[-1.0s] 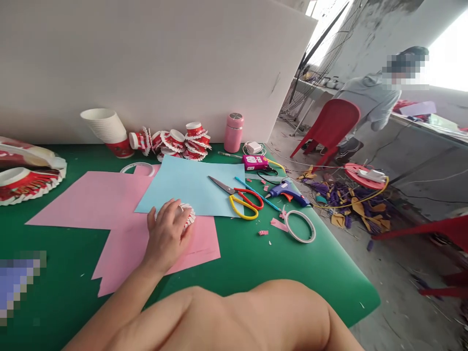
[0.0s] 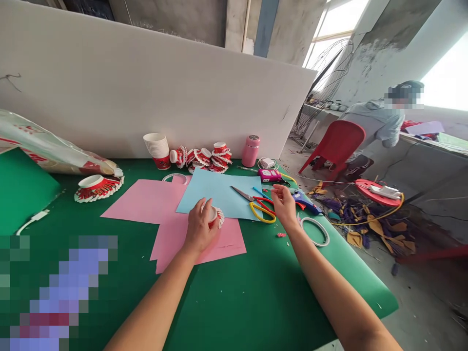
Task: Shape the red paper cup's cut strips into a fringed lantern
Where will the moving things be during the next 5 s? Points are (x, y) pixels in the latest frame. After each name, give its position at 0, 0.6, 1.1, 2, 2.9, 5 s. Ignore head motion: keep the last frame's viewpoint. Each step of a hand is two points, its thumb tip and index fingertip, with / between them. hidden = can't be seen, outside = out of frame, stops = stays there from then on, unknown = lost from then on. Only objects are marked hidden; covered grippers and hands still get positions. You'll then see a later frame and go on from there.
large pink paper sheet: (146, 201) (146, 201) (146, 201) (139, 162) (190, 193) (221, 229)
right hand: (272, 192)/(272, 188) (218, 202)/(215, 192) (163, 205)/(159, 194) (169, 165)/(164, 161) (228, 202)/(227, 182) (255, 183)/(250, 176)

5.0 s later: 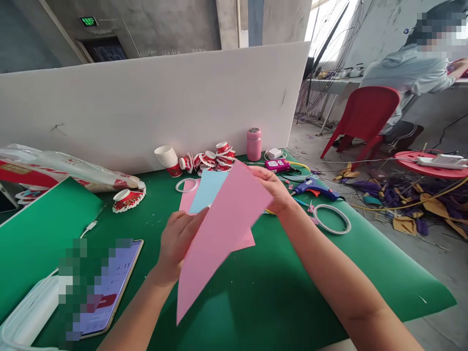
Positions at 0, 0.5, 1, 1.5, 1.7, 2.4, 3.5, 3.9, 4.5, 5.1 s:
large pink paper sheet: (223, 224) (215, 224) (176, 221) (182, 221) (181, 222) (155, 184) (159, 191) (163, 191) (162, 191) (167, 192)
red and yellow handled scissors: (263, 195) (263, 195) (263, 195) (265, 192) (276, 190) (253, 207) (241, 223) stops
left hand: (207, 231)/(212, 215) (220, 240)/(221, 249) (194, 229)/(199, 238) (198, 230)/(201, 236) (198, 231)/(201, 238) (181, 194)/(177, 194) (190, 199)/(186, 196) (193, 199)/(186, 192) (193, 199)/(185, 193) (196, 198)/(183, 189)
right hand: (243, 175)/(239, 169) (250, 170)/(246, 168) (278, 208)/(267, 194) (271, 201)/(274, 202) (267, 194)/(274, 198) (252, 214)/(243, 221) (239, 232)/(231, 234) (239, 232)/(230, 234) (237, 234)/(231, 236) (238, 226)/(244, 237)

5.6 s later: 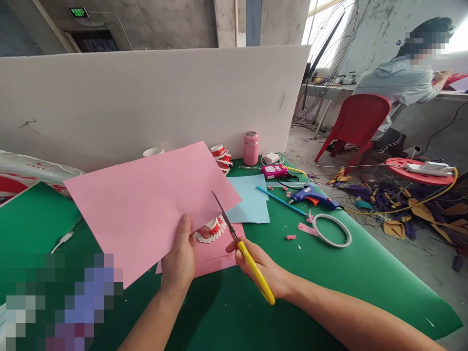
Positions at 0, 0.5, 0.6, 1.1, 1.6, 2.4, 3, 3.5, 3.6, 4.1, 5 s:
large pink paper sheet: (154, 205) (154, 204) (153, 204) (161, 205) (162, 204) (162, 204) (161, 204) (161, 204) (161, 204) (131, 199) (218, 211)
red and yellow handled scissors: (238, 240) (237, 240) (236, 239) (237, 240) (238, 243) (239, 244) (239, 244) (239, 245) (238, 246) (234, 253) (278, 217)
left hand: (186, 212)/(173, 202) (185, 212)/(176, 203) (186, 212)/(178, 204) (187, 211)/(186, 205) (186, 213)/(179, 205) (187, 214)/(185, 208) (186, 212)/(178, 206) (185, 213)/(178, 206) (185, 212)/(179, 207) (169, 207)/(163, 200) (208, 220)/(207, 208)
right hand: (235, 247)/(241, 257) (233, 249)/(238, 260) (234, 248)/(240, 259) (230, 249)/(243, 261) (234, 250)/(243, 265) (234, 251)/(245, 267) (233, 253)/(246, 269) (234, 254)/(243, 269) (234, 255)/(240, 270) (230, 270)/(235, 275) (249, 226)/(253, 226)

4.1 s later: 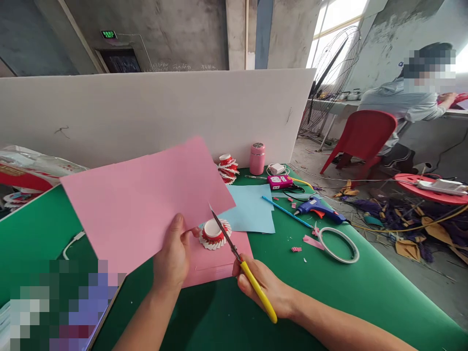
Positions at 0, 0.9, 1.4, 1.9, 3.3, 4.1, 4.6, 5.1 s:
large pink paper sheet: (150, 202) (226, 218) (196, 177) (161, 177) (184, 183) stops
red and yellow handled scissors: (241, 260) (285, 227) (268, 235) (249, 244) (244, 260) stops
left hand: (183, 211)/(177, 204) (217, 226)/(216, 214) (210, 199)/(199, 183) (173, 194)/(161, 176) (193, 201)/(184, 181) stops
right hand: (238, 276)/(241, 283) (256, 234)/(259, 235) unknown

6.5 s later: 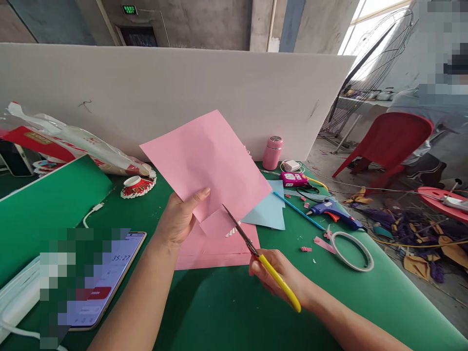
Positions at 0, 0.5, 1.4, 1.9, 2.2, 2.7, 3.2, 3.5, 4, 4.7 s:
large pink paper sheet: (206, 169) (205, 169) (167, 163) (217, 192) (215, 198) (201, 191) (196, 175) (183, 171) (179, 195) (179, 195)
red and yellow handled scissors: (257, 253) (257, 254) (266, 239) (288, 224) (288, 224) (288, 223) (301, 217) (303, 215) (298, 217) (304, 210)
small pink paper square: hidden hidden hidden hidden hidden (260, 240) (275, 228) (276, 225) (273, 226) (264, 263)
left hand: (211, 186)/(204, 167) (210, 187)/(202, 168) (186, 174)/(175, 164) (244, 210)/(228, 193) (242, 216)/(226, 198) (230, 210)/(219, 197) (222, 191)/(211, 182) (198, 188)/(190, 184) (187, 195)/(168, 193) (257, 255)/(255, 266)
right hand: (249, 264)/(259, 276) (249, 265)/(259, 275) (255, 246)/(264, 257) (264, 233)/(272, 236) (264, 234)/(274, 237) (264, 233)/(273, 236) (278, 221)/(282, 225) (278, 220)/(282, 223) (276, 221)/(278, 224) (287, 213)/(286, 219)

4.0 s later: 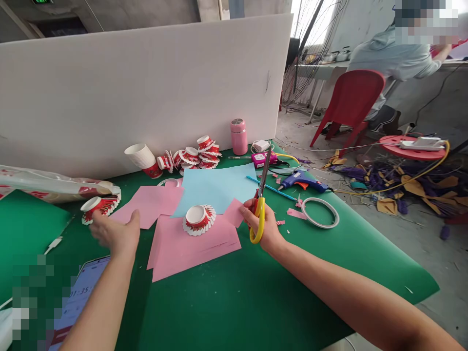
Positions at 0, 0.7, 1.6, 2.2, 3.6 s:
red and yellow handled scissors: (260, 196) (265, 188) (286, 177) (285, 176) (277, 186)
small pink paper square: (235, 213) (235, 250) (244, 260) stops
light blue paper sheet: (217, 189) (217, 189) (218, 186) (208, 178) (207, 199)
left hand: (149, 204)/(125, 208) (229, 243)/(229, 255) (237, 212)/(246, 210) (214, 172)/(224, 171) (242, 208)/(244, 213)
right hand: (239, 207)/(245, 208) (250, 195)/(252, 201) (271, 179)/(273, 185) (271, 179)/(273, 180) (251, 197)/(263, 198)

